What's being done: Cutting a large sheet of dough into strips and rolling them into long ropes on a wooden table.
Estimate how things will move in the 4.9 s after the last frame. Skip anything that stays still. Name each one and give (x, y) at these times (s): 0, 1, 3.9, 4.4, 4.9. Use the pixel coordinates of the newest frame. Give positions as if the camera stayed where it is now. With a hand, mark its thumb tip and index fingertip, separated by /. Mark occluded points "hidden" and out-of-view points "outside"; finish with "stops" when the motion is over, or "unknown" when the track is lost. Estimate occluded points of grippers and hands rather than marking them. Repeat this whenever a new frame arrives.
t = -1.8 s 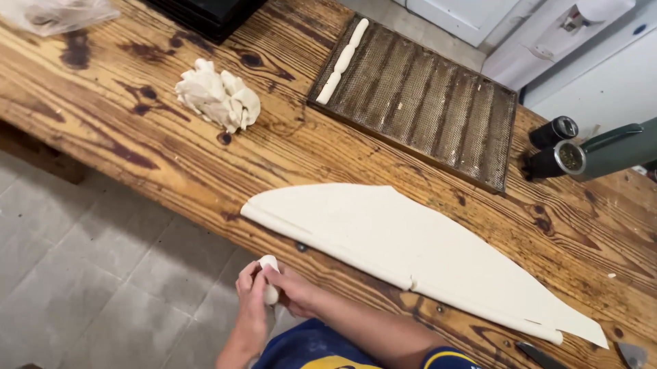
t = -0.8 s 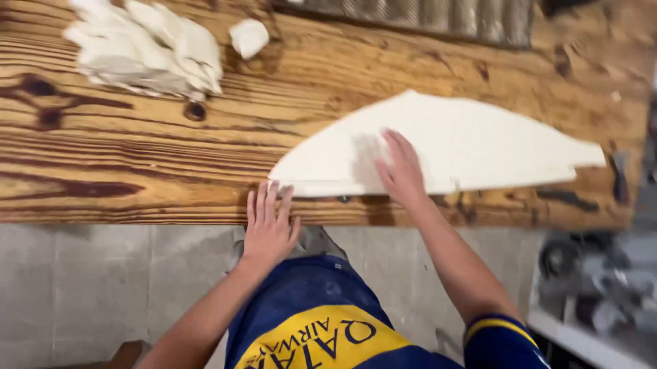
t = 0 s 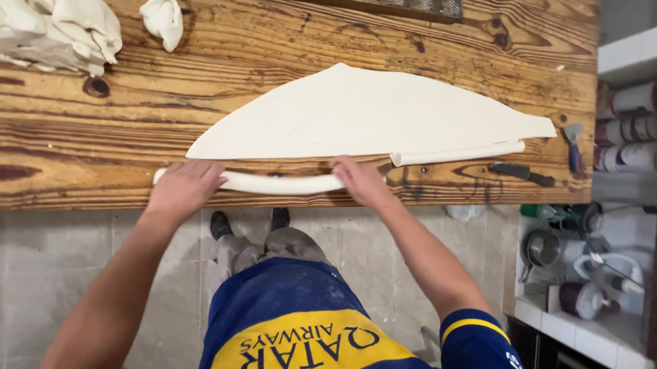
long dough rope: (275, 184) (263, 171) (247, 169) (257, 161) (239, 180)
left hand: (224, 181)/(219, 168) (268, 187)/(260, 154) (127, 154)/(118, 141) (237, 155)/(226, 126) (312, 207)/(306, 168)
right hand: (332, 173)/(329, 166) (292, 187)/(294, 160) unknown

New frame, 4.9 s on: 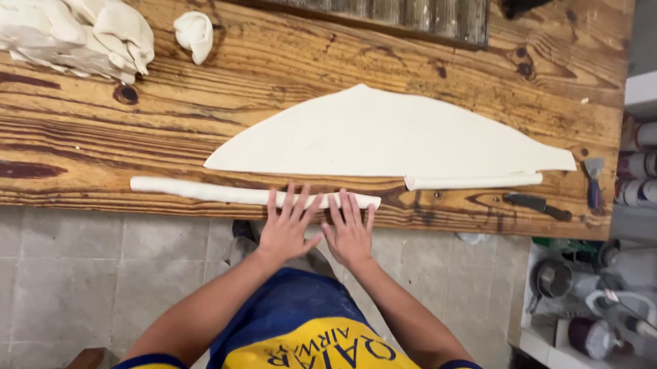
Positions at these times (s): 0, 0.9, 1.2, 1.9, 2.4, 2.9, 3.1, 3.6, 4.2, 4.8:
long dough rope: (255, 196) (257, 204) (246, 191) (242, 210) (234, 200) (258, 209) (300, 212) (254, 206) (230, 198) (229, 195)
black-handled knife: (538, 206) (538, 206) (538, 206) (538, 206) (538, 206) (538, 206) (538, 206) (530, 209) (331, 206) (310, 204)
left hand: (325, 231)/(322, 192) (265, 223)/(257, 189) (241, 186)/(223, 154) (185, 198)/(170, 169) (176, 193)/(164, 167) (337, 229)/(334, 202) (384, 226)/(378, 203) (381, 225)/(381, 209) (288, 253)/(282, 244) (258, 201)/(215, 174)
right hand: (323, 223)/(330, 195) (342, 225)/(360, 196) (346, 212)/(363, 183) (347, 222)/(371, 196) (349, 213)/(353, 194) (482, 221)/(495, 210) (532, 229)/(551, 216) (548, 222)/(554, 217) (360, 221)/(362, 204) (338, 217)/(338, 199)

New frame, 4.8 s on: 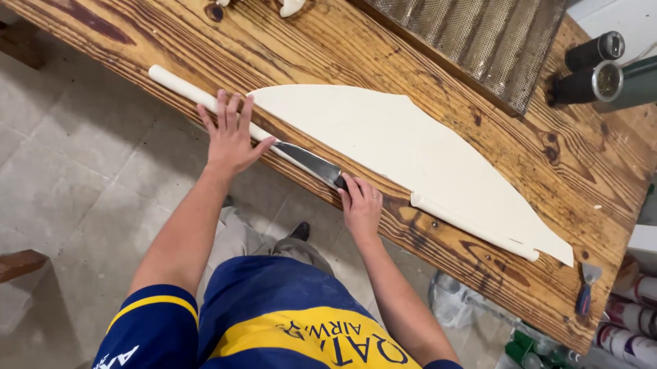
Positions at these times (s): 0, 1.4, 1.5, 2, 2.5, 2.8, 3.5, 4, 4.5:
long dough rope: (251, 130) (265, 144) (265, 144) (265, 144) (265, 144) (267, 147) (214, 105) (200, 103) (92, 25)
black-handled knife: (318, 167) (161, 94) (158, 98) (357, 128) (392, 122) stops
small dough stub: hidden (157, 71) (155, 63) (138, 35) stops
left hand: (275, 141)/(251, 98) (148, 71)/(146, 57) (143, 61)/(139, 46) (135, 46)/(134, 27) (204, 79)/(216, 78) (276, 135)/(278, 119) (144, 64)/(144, 42) (120, 54)/(121, 39) outside
right hand: (338, 191)/(344, 175) (122, 107)/(148, 115) (118, 108)/(144, 117) (338, 153)/(354, 141) (350, 129)/(354, 122) (287, 141)/(303, 125) (259, 148)/(265, 127) (248, 139)/(258, 124) (106, 22)/outside

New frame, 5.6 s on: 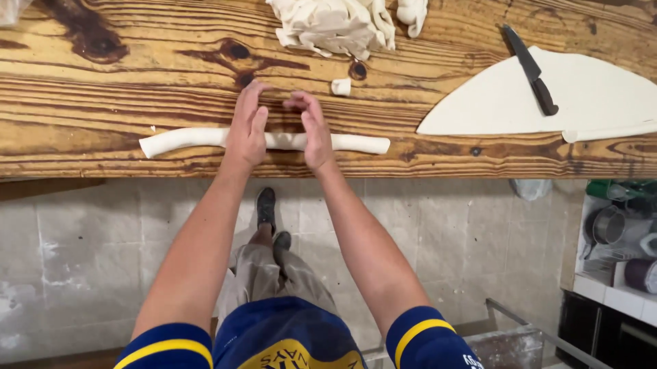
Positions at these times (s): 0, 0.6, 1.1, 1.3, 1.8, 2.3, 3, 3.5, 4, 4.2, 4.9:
long dough rope: (269, 140) (270, 142) (271, 127) (271, 139) (273, 120) (273, 141) (272, 138) (274, 132) (258, 127) (256, 108) (251, 113)
left hand: (262, 108)/(271, 87) (271, 110)/(267, 76) (266, 76)/(272, 53) (267, 116)/(273, 93) (267, 69)/(264, 40) (268, 126)/(266, 100) (263, 116)/(263, 87) (265, 101)/(268, 82) (313, 153)/(307, 111) (326, 110)/(315, 63) (316, 108)/(301, 59)
right hand: (306, 111)/(292, 93) (295, 108)/(292, 78) (315, 73)/(303, 52) (321, 120)/(303, 99) (298, 79)/(290, 55) (311, 127)/(298, 104) (305, 120)/(302, 88) (300, 115)/(300, 84) (331, 151)/(341, 119) (328, 112)/(341, 76) (329, 99)/(341, 70)

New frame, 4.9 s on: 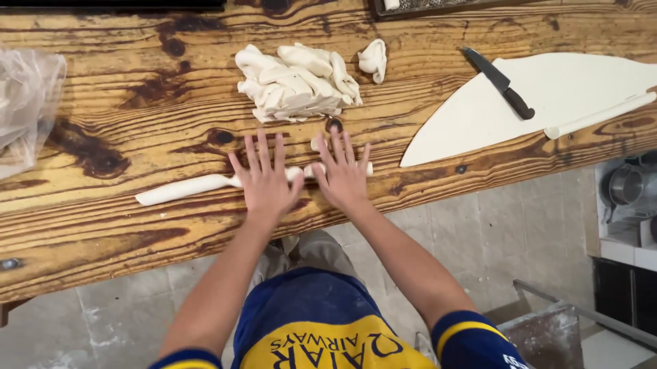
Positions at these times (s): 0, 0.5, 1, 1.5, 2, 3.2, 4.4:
long dough rope: (246, 179) (262, 188) (262, 190) (271, 215) (275, 214) outside outside
left hand: (302, 174)/(280, 135) (231, 170)/(212, 134) (240, 209)/(229, 168) (228, 243)/(233, 211) (233, 252)/(235, 222) outside outside
right hand: (312, 164)/(318, 134) (310, 175)/(311, 145) (312, 199)/(306, 172) (330, 222)/(328, 201) (329, 188)/(325, 188) outside outside

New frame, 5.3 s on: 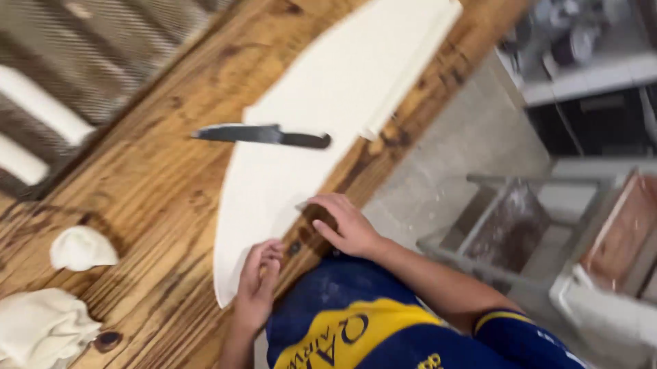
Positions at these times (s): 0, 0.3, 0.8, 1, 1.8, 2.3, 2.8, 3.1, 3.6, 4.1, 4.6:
shorter dough rope: (414, 72) (414, 72) (413, 64) (409, 62) (469, 50) (458, 30) (452, 36) (461, 48) (464, 46) (466, 56) (468, 55)
left hand: (275, 258)/(280, 241) (331, 235)/(324, 219) (419, 106)/(400, 86) (408, 88)/(388, 77) (450, 82)/(434, 78) (482, 8)/outside (466, 26)/(437, 14) (468, 54)/(448, 41) (464, 65)/(441, 57) (456, 86)/(432, 81) (442, 98)/(419, 91)
right hand: (317, 219)/(311, 197) (392, 175)/(392, 153) (443, 53)/(437, 27) (431, 33)/(423, 18) (517, 15)/(504, 2) (470, 11)/outside (476, 8)/outside (493, 19)/outside (505, 5)/outside (514, 8)/outside outside

